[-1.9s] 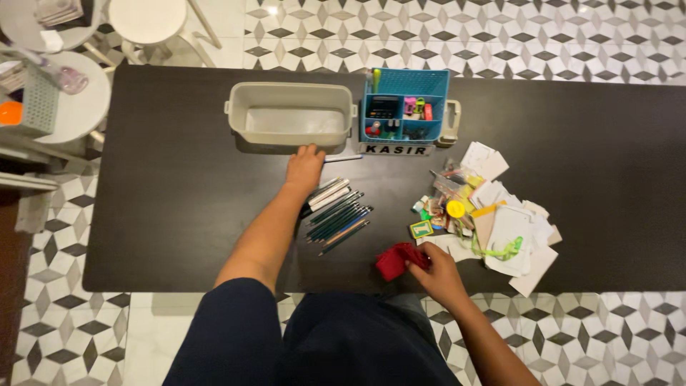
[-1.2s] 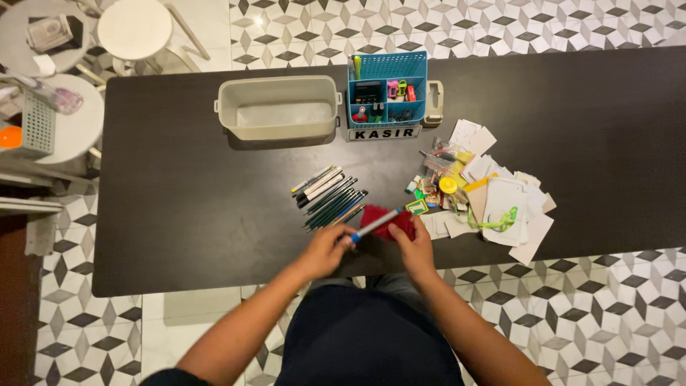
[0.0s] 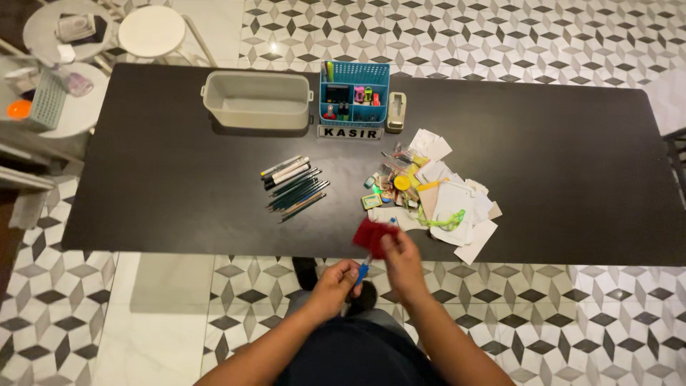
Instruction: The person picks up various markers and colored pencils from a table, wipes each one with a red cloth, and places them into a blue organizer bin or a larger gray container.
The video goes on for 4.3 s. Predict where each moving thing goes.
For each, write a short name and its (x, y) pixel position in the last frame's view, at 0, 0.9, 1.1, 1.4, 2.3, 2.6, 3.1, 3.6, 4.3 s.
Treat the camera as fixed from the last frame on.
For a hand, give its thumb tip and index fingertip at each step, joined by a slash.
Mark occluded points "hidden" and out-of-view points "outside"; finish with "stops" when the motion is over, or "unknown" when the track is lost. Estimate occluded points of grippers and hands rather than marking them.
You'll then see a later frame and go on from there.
red cloth: (375, 237) (401, 273) (419, 233) (393, 234) (369, 192) (393, 170) (393, 156) (385, 162) (364, 160)
gray marker with blue cap: (372, 256) (414, 249) (403, 254) (404, 219) (390, 189) (382, 198) (379, 193) (400, 172) (352, 176)
left hand: (357, 271)/(362, 275) (390, 279)/(396, 279) (386, 270)/(392, 281) (386, 246)/(391, 258) (363, 207)/(366, 224) (360, 213)/(363, 231) (356, 208)/(361, 226) (356, 191)/(363, 188) (349, 158)/(366, 162)
right hand: (385, 236)/(379, 228) (406, 268)/(400, 251) (424, 232)/(415, 221) (401, 229)/(393, 219) (384, 197)/(373, 186) (412, 174)/(397, 167) (410, 160)/(398, 154) (397, 175)/(391, 166) (371, 197)/(371, 211)

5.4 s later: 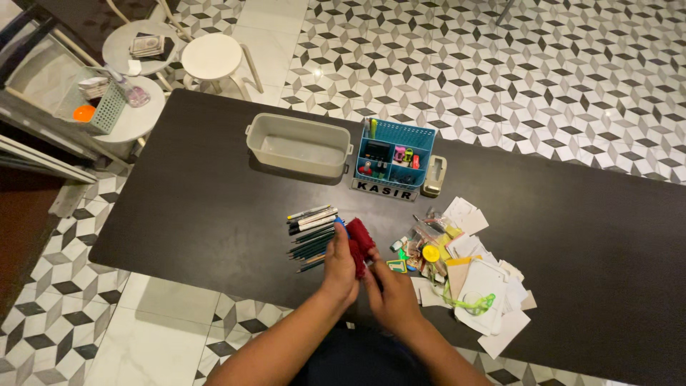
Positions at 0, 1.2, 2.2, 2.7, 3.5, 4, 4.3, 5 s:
red cloth: (359, 244) (383, 269) (380, 242) (369, 244) stops
gray marker with blue cap: (349, 239) (381, 239) (415, 137) (388, 124) (365, 132) stops
left hand: (333, 225)/(361, 238) (377, 242)/(380, 262) (387, 233)/(382, 227) (365, 161)/(362, 149) (346, 130)/(341, 119) (355, 133)/(351, 118) (360, 136)/(356, 118) (304, 173)/(301, 178)
right hand: (365, 274)/(370, 273) (388, 225)/(382, 219) (424, 135)/(432, 125) (394, 120)/(399, 113) (367, 131)/(370, 124) (367, 131)/(369, 124) (367, 132)/(370, 123) (372, 254)/(375, 248)

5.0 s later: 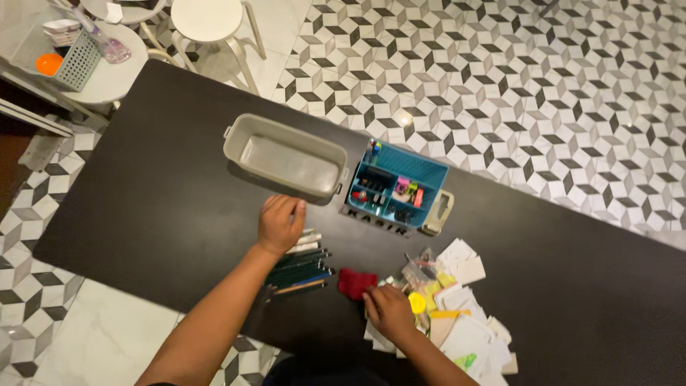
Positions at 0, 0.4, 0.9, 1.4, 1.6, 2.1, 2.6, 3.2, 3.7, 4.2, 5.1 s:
red cloth: (357, 284) (357, 284) (357, 284) (357, 284) (357, 284) (357, 284) (357, 284) (357, 284) (350, 280) (323, 285) (335, 298)
thin clear pen with blue cap: (416, 267) (416, 267) (416, 267) (416, 267) (416, 267) (428, 262) (413, 257) (350, 257) (302, 280) (316, 264) (324, 304)
left hand: (302, 202)/(298, 206) (321, 308)/(311, 312) (328, 327)/(321, 325) (376, 305)/(375, 295) (395, 284)/(396, 278) (406, 261)/(409, 256) (382, 260)/(385, 253) (337, 284)/(337, 286) (293, 309)/(299, 301) (300, 294)/(305, 281) (289, 313)/(300, 308)
right hand: (365, 295)/(369, 289) (384, 311)/(386, 303) (420, 303)/(431, 283) (431, 314)/(451, 293) (421, 340)/(449, 311) (431, 341)/(447, 310) (434, 339)/(449, 311) (380, 295)/(390, 282) (342, 296)/(359, 268) (343, 290)/(333, 266) (341, 292)/(337, 282)

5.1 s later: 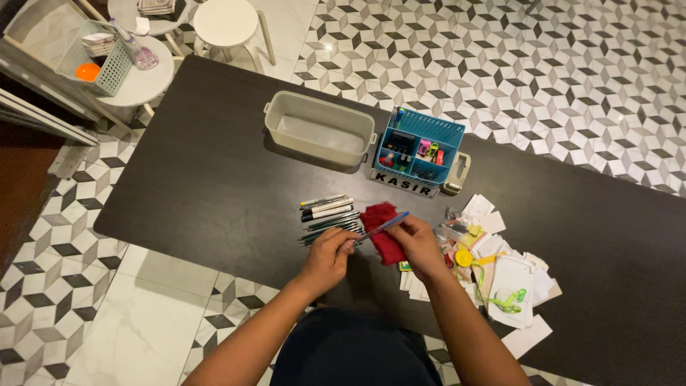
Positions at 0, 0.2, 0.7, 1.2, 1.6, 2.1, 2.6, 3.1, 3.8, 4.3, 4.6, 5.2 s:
red cloth: (384, 233) (373, 219) (391, 200) (391, 199) (389, 208) (419, 194) (398, 213) (406, 215) (385, 229) (407, 217) (416, 212) (404, 223)
thin clear pen with blue cap: (381, 227) (372, 215) (376, 221) (383, 219) (394, 206) (400, 221) (411, 209) (415, 212) (399, 215) (401, 240) (404, 231) (404, 225)
left hand: (349, 240)/(357, 236) (346, 235)/(354, 229) (355, 234)/(361, 228) (367, 231)/(371, 234) (376, 239)/(378, 240) (382, 239)/(384, 241) (388, 242)/(393, 247) (379, 243)/(385, 257) (383, 248)/(387, 258) (388, 261)/(389, 269) stops
right hand: (390, 225)/(383, 220) (395, 233)/(380, 208) (407, 211)/(393, 194) (406, 207)/(396, 190) (397, 217)/(389, 201) (429, 203)/(420, 185) (407, 222)/(401, 207) (414, 224)/(406, 205) (395, 231)/(386, 219) (415, 224)/(406, 209) (437, 218)/(416, 204) (426, 226)/(409, 213)

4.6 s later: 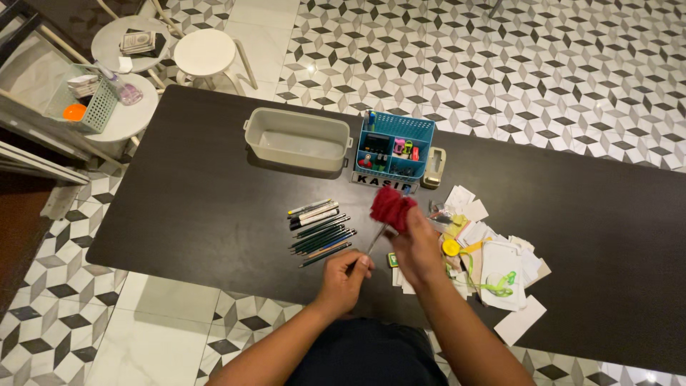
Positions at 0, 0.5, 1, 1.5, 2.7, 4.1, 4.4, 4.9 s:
red cloth: (392, 209) (383, 221) (371, 241) (384, 214) (387, 214) (406, 212) (385, 230) (411, 204)
thin clear pen with blue cap: (384, 228) (383, 223) (386, 216) (371, 212) (377, 244) (412, 215) (408, 201) (410, 220)
left hand: (366, 258)/(370, 268) (369, 261)/(371, 271) (370, 257)/(371, 269) (355, 247)/(359, 259) (364, 271)/(363, 284) (386, 247)/(390, 257) (386, 244)/(390, 252) (393, 254)/(388, 260)
right hand: (413, 213)/(393, 202) (404, 221)/(388, 212) (383, 237)/(369, 231) (401, 219)/(388, 198) (404, 209)/(386, 198) (415, 216)/(403, 204) (400, 229)/(386, 218) (422, 203)/(411, 199)

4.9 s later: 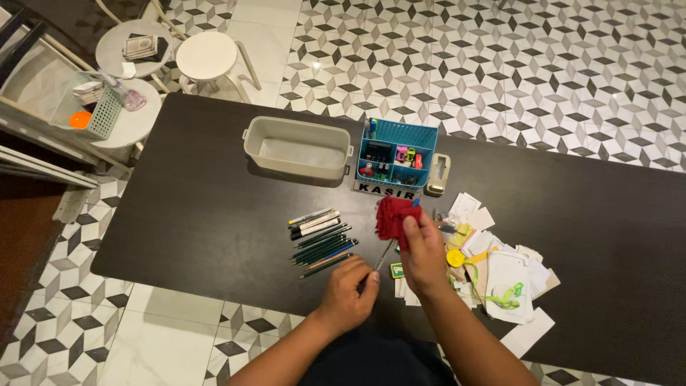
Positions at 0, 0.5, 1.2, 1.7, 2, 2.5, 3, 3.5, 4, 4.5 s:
red cloth: (397, 219) (406, 211) (419, 207) (389, 233) (394, 232) (384, 243) (351, 236) (357, 237) (348, 234) (352, 245)
thin clear pen with blue cap: (393, 238) (396, 241) (406, 238) (405, 226) (411, 228) (415, 232) (388, 240) (347, 242) (342, 235) (387, 212)
left hand: (375, 273)/(370, 279) (378, 273)/(375, 282) (387, 271)/(385, 279) (379, 265)/(380, 273) (384, 270)/(385, 277) (377, 267)/(374, 258) (362, 255)/(354, 226) (366, 250)/(360, 228) (342, 245)/(341, 213) (339, 260)/(347, 228)
right hand: (407, 218)/(397, 213) (430, 214)/(413, 202) (441, 207)/(424, 197) (405, 232)/(397, 220) (417, 221)/(401, 217) (403, 238)/(394, 231) (417, 238)/(409, 231) (382, 257)/(377, 253) (370, 260)/(368, 247) (377, 246)/(384, 226)

